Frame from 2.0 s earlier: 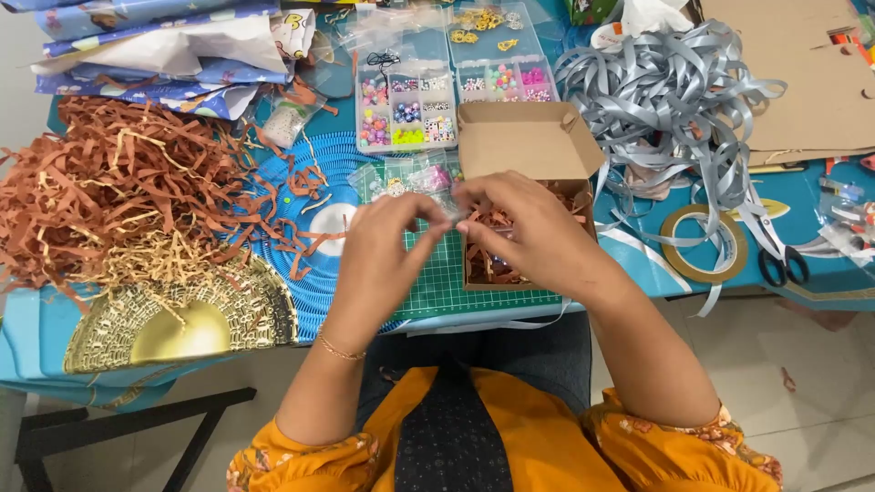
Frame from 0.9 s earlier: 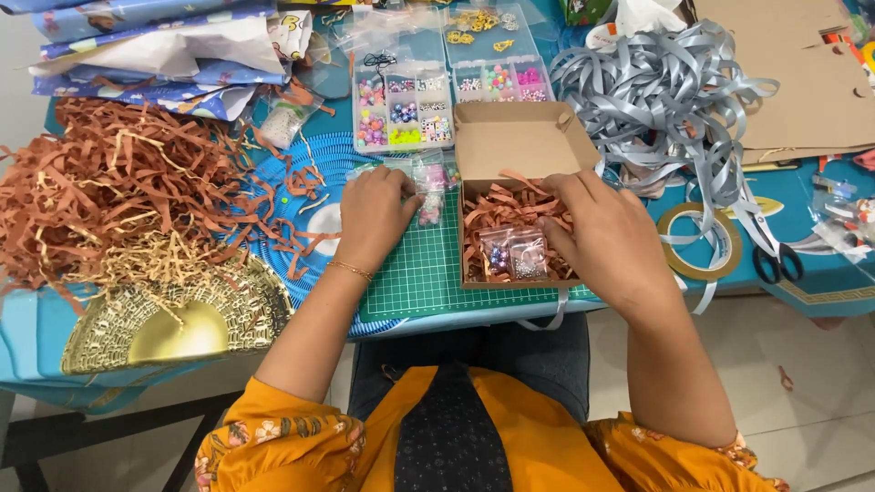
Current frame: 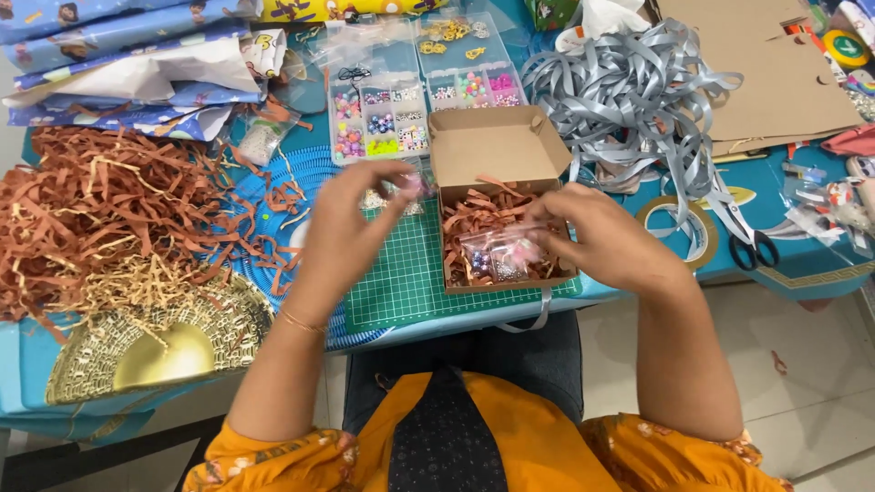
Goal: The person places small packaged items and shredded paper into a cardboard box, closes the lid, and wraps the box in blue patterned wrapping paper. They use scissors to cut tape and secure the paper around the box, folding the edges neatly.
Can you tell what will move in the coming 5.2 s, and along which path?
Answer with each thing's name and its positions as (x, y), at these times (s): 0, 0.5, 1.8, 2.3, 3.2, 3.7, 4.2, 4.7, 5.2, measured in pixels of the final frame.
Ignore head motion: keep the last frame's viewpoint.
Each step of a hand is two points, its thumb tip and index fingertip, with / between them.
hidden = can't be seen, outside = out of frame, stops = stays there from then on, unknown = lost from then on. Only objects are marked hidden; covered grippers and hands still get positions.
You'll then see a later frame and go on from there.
packet of pastel beads: (521, 250) (535, 265) (535, 265) (535, 265) hidden hidden hidden hidden hidden
packet of pale pink beads: (407, 186) (517, 247) hidden hidden hidden hidden hidden hidden hidden
packet of white beads: hidden hidden (349, 207) (350, 201) (477, 241) (470, 254) (470, 254) hidden hidden
packet of mixed small beads: hidden hidden (383, 198) (383, 198) (383, 198) (381, 192) (529, 238) (511, 267) hidden
packet of letter beads: hidden hidden hidden hidden hidden hidden (395, 190) (389, 187) (497, 239)
left hand: (414, 195)/(416, 175) (391, 197)/(384, 176) (323, 152)/(315, 150) (344, 201)/(326, 195) (372, 194)/(356, 176) (389, 196)/(381, 191) (386, 186)/(368, 179) (397, 193)/(383, 189) (400, 189)/(392, 188)
right hand: (538, 236)/(528, 222) (540, 239)/(543, 220) (488, 212)/(491, 201) (487, 209)/(491, 198) (506, 225)/(510, 196) (429, 209)/(422, 179) (535, 215)/(537, 204) (434, 195)/(431, 172) (527, 219)/(523, 214)

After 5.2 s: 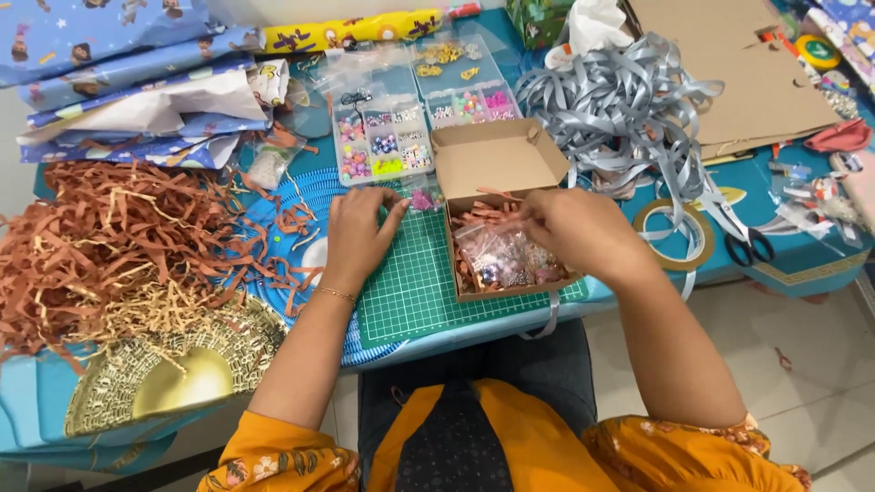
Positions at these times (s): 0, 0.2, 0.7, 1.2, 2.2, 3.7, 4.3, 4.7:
small brown cardboard box: (509, 239) (509, 239) (509, 239) (509, 239) (449, 252) (483, 242) (459, 254) (428, 254)
packet of bright pink beads: (421, 200) (421, 200) (402, 190) (497, 241) (486, 294) stops
left hand: (408, 204)/(399, 203) (415, 208)/(395, 190) (404, 203)/(392, 196) (406, 209)/(403, 194) (348, 185)/(345, 177) (402, 231)/(388, 214) (362, 252)/(356, 248) (335, 248)/(334, 230)
right hand: (532, 226)/(528, 221) (517, 216)/(517, 202) (461, 199)/(456, 161) (503, 222)/(497, 217) (521, 259)/(514, 225) (560, 248)/(547, 212) (535, 254)/(522, 220) (500, 244)/(486, 213)

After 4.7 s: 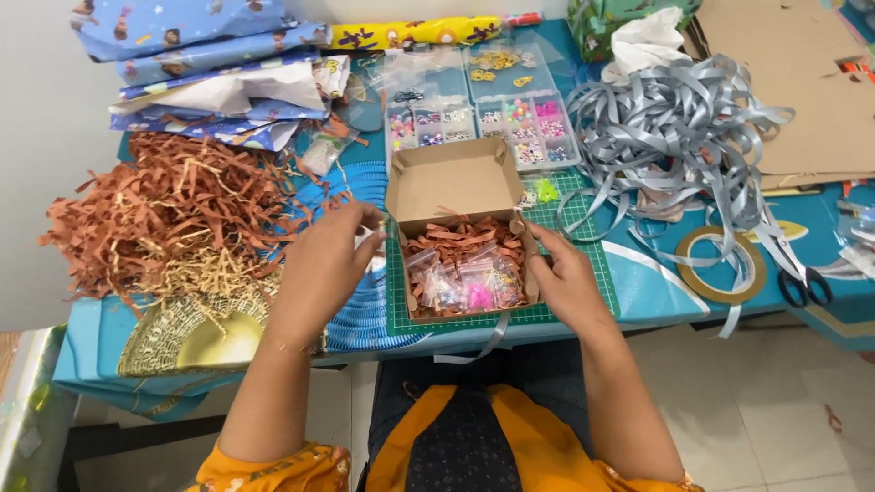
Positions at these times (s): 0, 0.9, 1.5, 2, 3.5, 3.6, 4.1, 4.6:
small brown cardboard box: (463, 257) (469, 255) (436, 255) (437, 254) (432, 254) stops
packet of white pearl beads: hidden hidden (505, 227) (508, 227) (467, 275) (471, 273) (466, 268) (466, 268)
left hand: (376, 240)/(378, 223) (359, 234)/(365, 225) (426, 266)/(425, 245) (428, 289)/(431, 248) (467, 291)/(466, 257) (482, 291)/(472, 258) (409, 262)/(409, 230) (437, 292)/(429, 269)
right hand: (536, 255)/(525, 224) (542, 254)/(529, 220) (529, 232)/(518, 206) (518, 231)/(521, 221) (494, 240)/(487, 235) (552, 201)/(546, 194) (529, 198)/(529, 198) (481, 219)/(474, 204)

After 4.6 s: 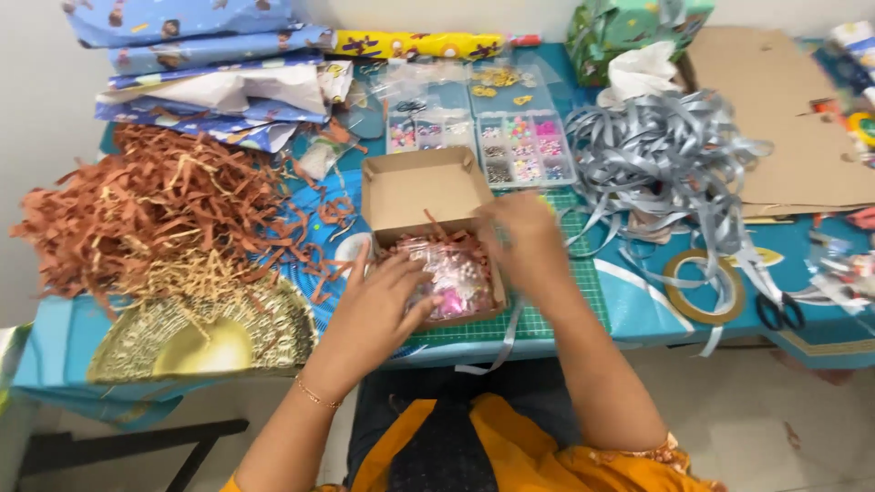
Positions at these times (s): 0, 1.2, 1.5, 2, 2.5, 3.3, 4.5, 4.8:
small brown cardboard box: (435, 262) (438, 262) (440, 265) (441, 275) (439, 277) (444, 275) (607, 256) (647, 249)
packet of neon yellow beads: (543, 206) (442, 261) (442, 261) hidden hidden hidden hidden hidden
left hand: (443, 300)/(433, 277) (368, 186)/(344, 162) (365, 242)/(371, 218) (381, 333)/(388, 289) (387, 322)/(383, 297) (405, 334)/(376, 298) (573, 330)/(547, 259) (608, 325)/(581, 250)
right hand: (484, 229)/(479, 214) (465, 180)/(485, 155) (503, 216)/(495, 198) (515, 315)/(495, 267) (513, 324)/(497, 284) (501, 326)/(500, 283) (617, 310)/(646, 281) (653, 298)/(686, 270)

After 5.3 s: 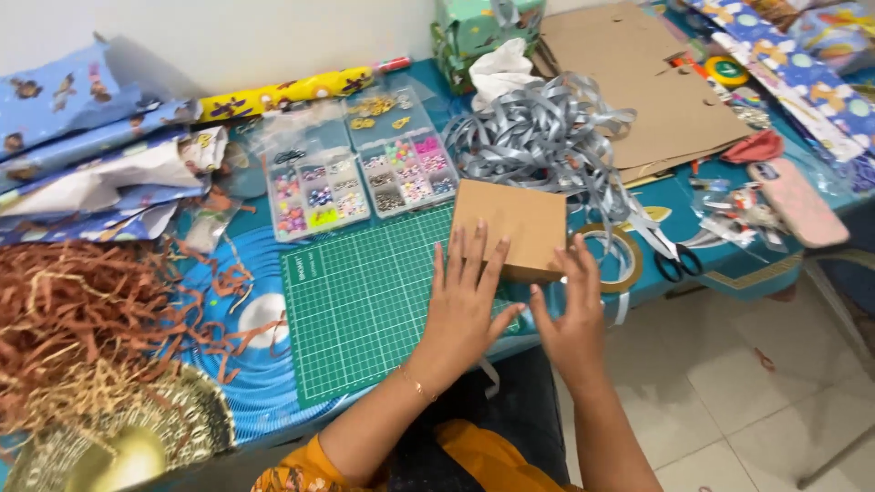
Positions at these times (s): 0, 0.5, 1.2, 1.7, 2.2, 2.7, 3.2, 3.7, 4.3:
small brown cardboard box: (509, 231) (484, 246) (488, 230) (502, 235) stops
light blue patterned wrapping paper sheet: (62, 96) (62, 96) (62, 96) outside outside outside (303, 245) (304, 274) (297, 321)
left hand: (524, 307)/(507, 237) (510, 344)/(487, 273) (78, 134)/(86, 137) (51, 129)/(36, 106) (110, 151)/(79, 153) outside (359, 324)/(339, 291) (326, 385)/(323, 364) (296, 323)/(283, 272)
right hand: (533, 287)/(553, 248) (518, 301)/(522, 271) (541, 274)/(548, 252) (560, 287)/(567, 252) (562, 280)/(578, 252) (610, 272)/(644, 249) (464, 224)/(456, 185) (398, 273)/(388, 259) (527, 277)/(544, 206)

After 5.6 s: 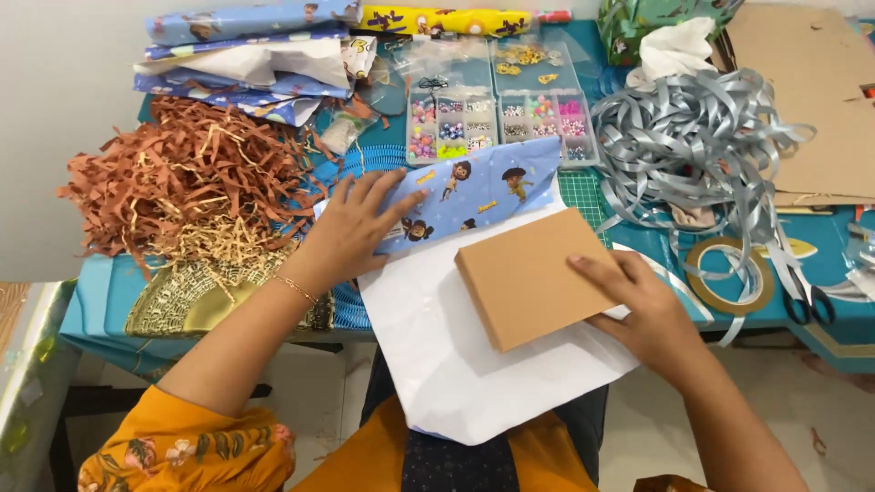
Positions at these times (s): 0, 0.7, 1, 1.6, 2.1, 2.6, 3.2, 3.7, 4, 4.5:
small brown cardboard box: (537, 277) (480, 248) (471, 242) hidden hidden hidden hidden hidden hidden hidden
light blue patterned wrapping paper sheet: (472, 287) (468, 296) (468, 284) (494, 292) (482, 301) (482, 299) (481, 289) (480, 279) (463, 270) (460, 263)
left hand: (385, 258)/(422, 193) (372, 172)/(384, 179) (366, 162)/(382, 168) (448, 310)/(474, 282) (393, 346)/(343, 243) (332, 250)/(350, 228) (469, 311)/(500, 280) (467, 298)/(495, 278) (458, 305)/(469, 293) (430, 363)/(453, 307)
right hand: (586, 313)/(573, 260) (522, 286)/(506, 227) (519, 275)/(496, 220) (542, 279)/(534, 213) (528, 264)/(499, 239) (530, 268)/(500, 238) (548, 330)/(540, 258) (584, 296)/(567, 284) (537, 247)/(540, 236) (532, 234)/(540, 230)

